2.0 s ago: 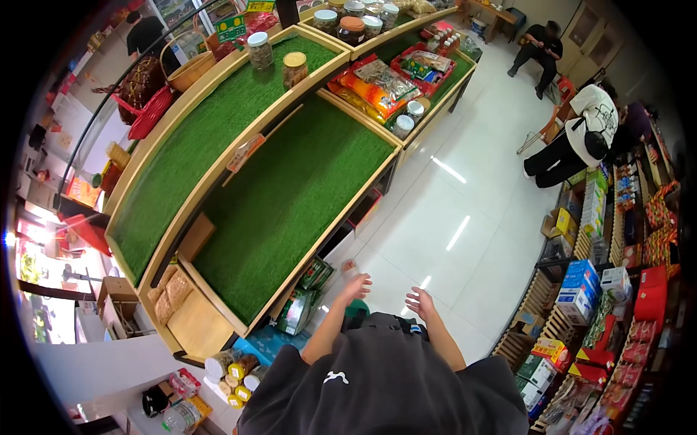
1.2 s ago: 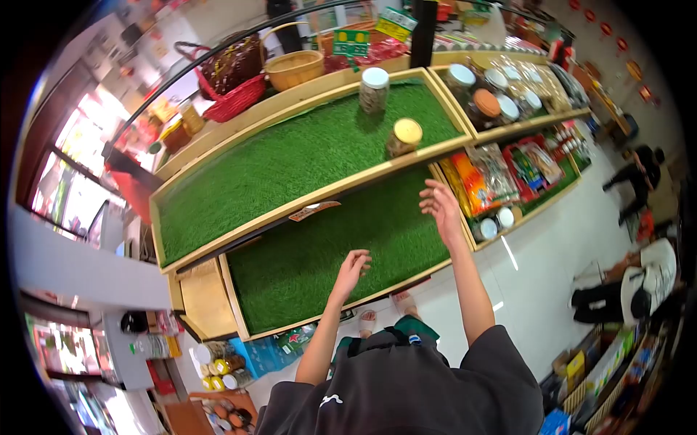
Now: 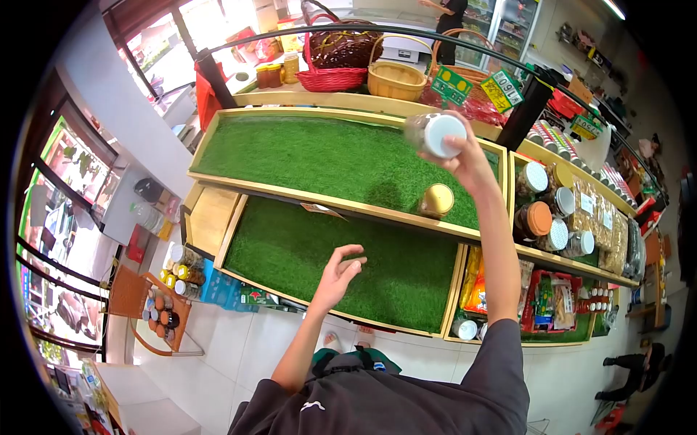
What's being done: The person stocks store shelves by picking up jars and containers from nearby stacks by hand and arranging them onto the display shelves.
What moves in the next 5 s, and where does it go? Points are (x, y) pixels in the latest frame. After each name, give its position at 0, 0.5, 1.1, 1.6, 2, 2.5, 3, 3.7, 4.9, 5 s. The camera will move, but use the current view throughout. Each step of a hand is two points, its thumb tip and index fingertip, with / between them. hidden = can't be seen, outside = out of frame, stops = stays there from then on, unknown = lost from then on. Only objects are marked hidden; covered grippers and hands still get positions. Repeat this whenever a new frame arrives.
clear jar with white lid: (436, 135) (332, 306) (248, 337) (200, 341) (189, 300) (169, 274) (154, 271) (151, 269) stops
left hand: (358, 264)/(358, 247) (328, 311)/(321, 295) (236, 333)/(241, 327) (190, 340)/(194, 336) (179, 298)/(183, 296) (160, 273)/(164, 271) (145, 271)/(152, 267) (145, 267)/(153, 264) (143, 260)/(152, 260) (141, 260)/(151, 260)
right hand: (448, 138)/(446, 115) (331, 319)/(336, 294) (240, 334)/(242, 321) (190, 339)/(191, 328) (183, 297)/(186, 289) (162, 270)/(168, 264) (148, 267)/(156, 262) (145, 264)/(155, 262) (153, 265)/(160, 268) (155, 266)/(162, 269)

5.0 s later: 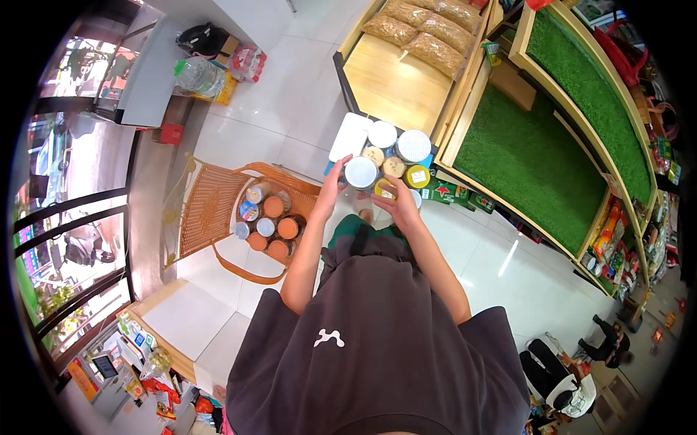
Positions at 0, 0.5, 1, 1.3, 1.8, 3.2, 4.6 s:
small jar with gold lid: (640, 207) (640, 207) (640, 207) (640, 207) (640, 207) (646, 221) (500, 265)
left hand: (338, 161)/(352, 156) (339, 164)/(353, 158) (322, 191)/(324, 183) (419, 237)/(417, 241) (541, 255)/(538, 248) (646, 235)/(647, 222) (505, 293)/(494, 284)
right hand: (393, 177)/(385, 176) (373, 186)/(376, 177) (461, 240)/(446, 230) (528, 320)/(524, 314) (506, 337)/(502, 329) (650, 234)/(650, 228) (514, 264)/(504, 262)

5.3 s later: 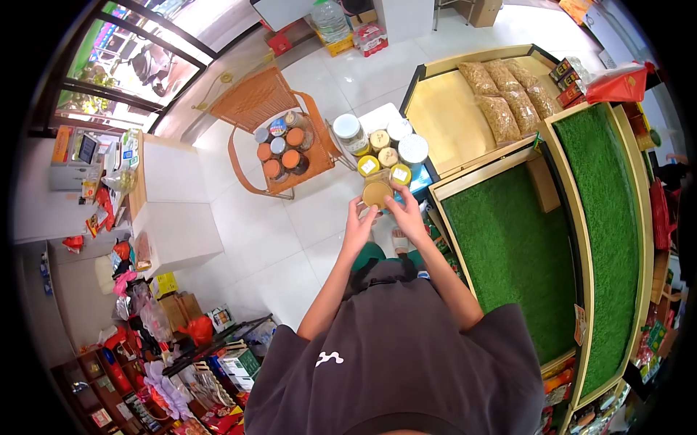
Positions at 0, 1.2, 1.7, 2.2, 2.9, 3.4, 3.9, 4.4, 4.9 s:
small jar with gold lid: (377, 192) (365, 158) stops
jar with yellow labeled lid: (400, 176) (400, 176) (403, 180) (427, 212) (441, 256) (392, 283) (425, 349) (450, 429) (480, 426)
left hand: (374, 207)/(366, 196) (362, 192)/(360, 187) (381, 205)/(380, 197) (386, 220)/(383, 208) (440, 242)/(439, 251) (399, 276)/(398, 278) (431, 340)/(424, 331) (450, 425)/(460, 417) (481, 431)/(490, 424)
right hand: (387, 198)/(391, 184) (411, 173)/(415, 180) (397, 170)/(411, 180) (437, 211)/(437, 213) (430, 267)/(456, 257) (376, 297)/(405, 272) (405, 359)/(441, 348) (446, 432)/(457, 425) (478, 429)/(482, 418)

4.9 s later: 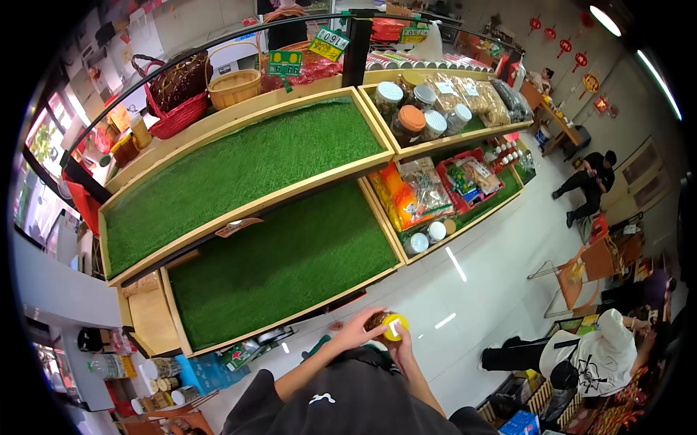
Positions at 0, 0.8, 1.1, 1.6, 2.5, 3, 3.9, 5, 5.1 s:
jar with yellow labeled lid: (388, 325) (360, 102) (351, 96) (351, 99) stops
left hand: (386, 329)/(385, 310) (356, 98)/(348, 96) (348, 90)/(343, 91) (349, 90)/(336, 93) (311, 369)/(304, 372) (359, 433)/(363, 430) outside (134, 403)/(140, 400) (133, 403)/(139, 400)
right hand: (399, 323)/(389, 315) (373, 95)/(356, 98) (364, 90)/(354, 95) (371, 95)/(366, 103) (292, 261)/(285, 268) (290, 373)/(292, 378) (179, 394)/(186, 388) (152, 410)/(154, 401) (153, 409)/(155, 400)

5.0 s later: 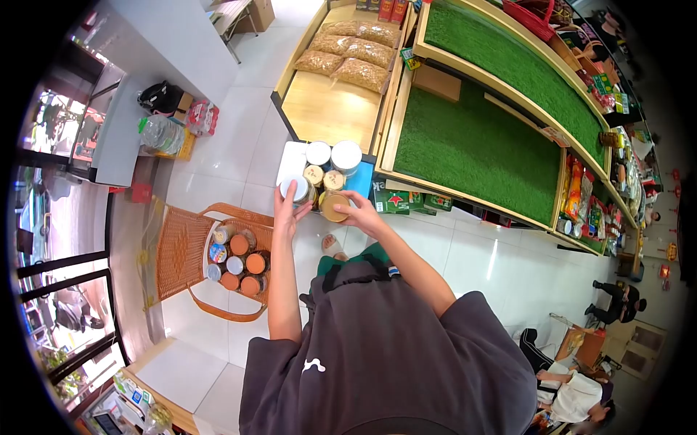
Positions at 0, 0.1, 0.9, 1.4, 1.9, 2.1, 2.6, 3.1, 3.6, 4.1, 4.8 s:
clear jar with white lid: (296, 190) (296, 190) (360, 167) (394, 174) (380, 177) (380, 185) (369, 182) (362, 185) stops
small jar with gold lid: (334, 206) (345, 206) (433, 156) (430, 165) stops
jar with yellow labeled lid: hidden hidden (306, 194) (306, 194) (306, 194) (306, 194) (306, 194) (306, 197) (306, 197) (273, 241) (434, 284)
left hand: (295, 182)/(289, 183) (296, 181)/(291, 182) (367, 160)/(350, 156) (402, 167)/(383, 164) (384, 167)/(367, 173) (381, 178)/(366, 179) (362, 200)/(357, 197) (308, 189)/(286, 193) (319, 192)/(299, 193) (277, 246)/(265, 241) (453, 307)/(452, 268)
right hand: (337, 207)/(338, 196) (349, 206)/(349, 195) (436, 153)/(436, 154) (434, 163)/(433, 161) (424, 173)/(427, 172) (389, 176)/(380, 173) (373, 173)/(364, 171) (361, 176)/(364, 175) (378, 190)/(379, 185) (287, 246)/(289, 222) (435, 289)/(418, 256)

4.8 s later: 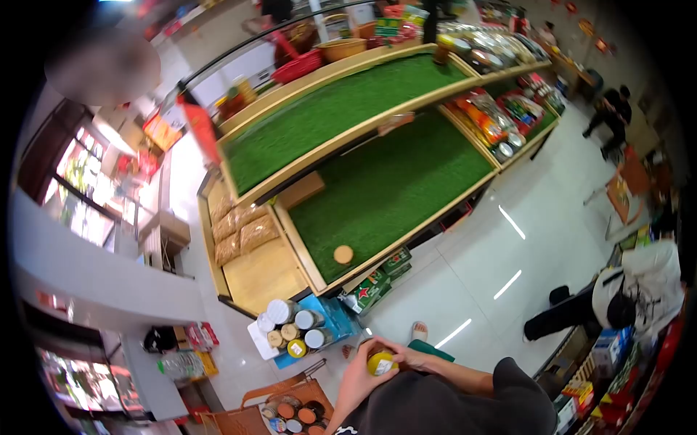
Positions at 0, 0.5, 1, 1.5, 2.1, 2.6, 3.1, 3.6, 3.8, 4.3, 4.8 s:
jar with yellow labeled lid: (380, 360) (500, 299) (500, 197) (493, 90) (462, 58) (456, 55) (457, 55) (467, 65) (464, 68) (458, 52) (461, 52)
left hand: (398, 371)/(375, 343) (506, 310)/(500, 280) (502, 212)/(488, 187) (500, 97)/(478, 82) (465, 58)/(453, 59) (457, 54)/(448, 59) (459, 55)/(443, 62) (474, 92)/(460, 88) (478, 84)/(463, 81) (469, 74)/(457, 70) (467, 71)/(456, 67)
right hand: (391, 359)/(374, 339) (514, 305)/(494, 286) (516, 193)/(497, 193) (502, 86)/(490, 85) (466, 52)/(457, 55) (461, 49)/(453, 54) (466, 52)/(461, 58) (477, 76)/(482, 72) (466, 68)/(468, 68) (461, 47)/(458, 48) (462, 51)/(460, 51)

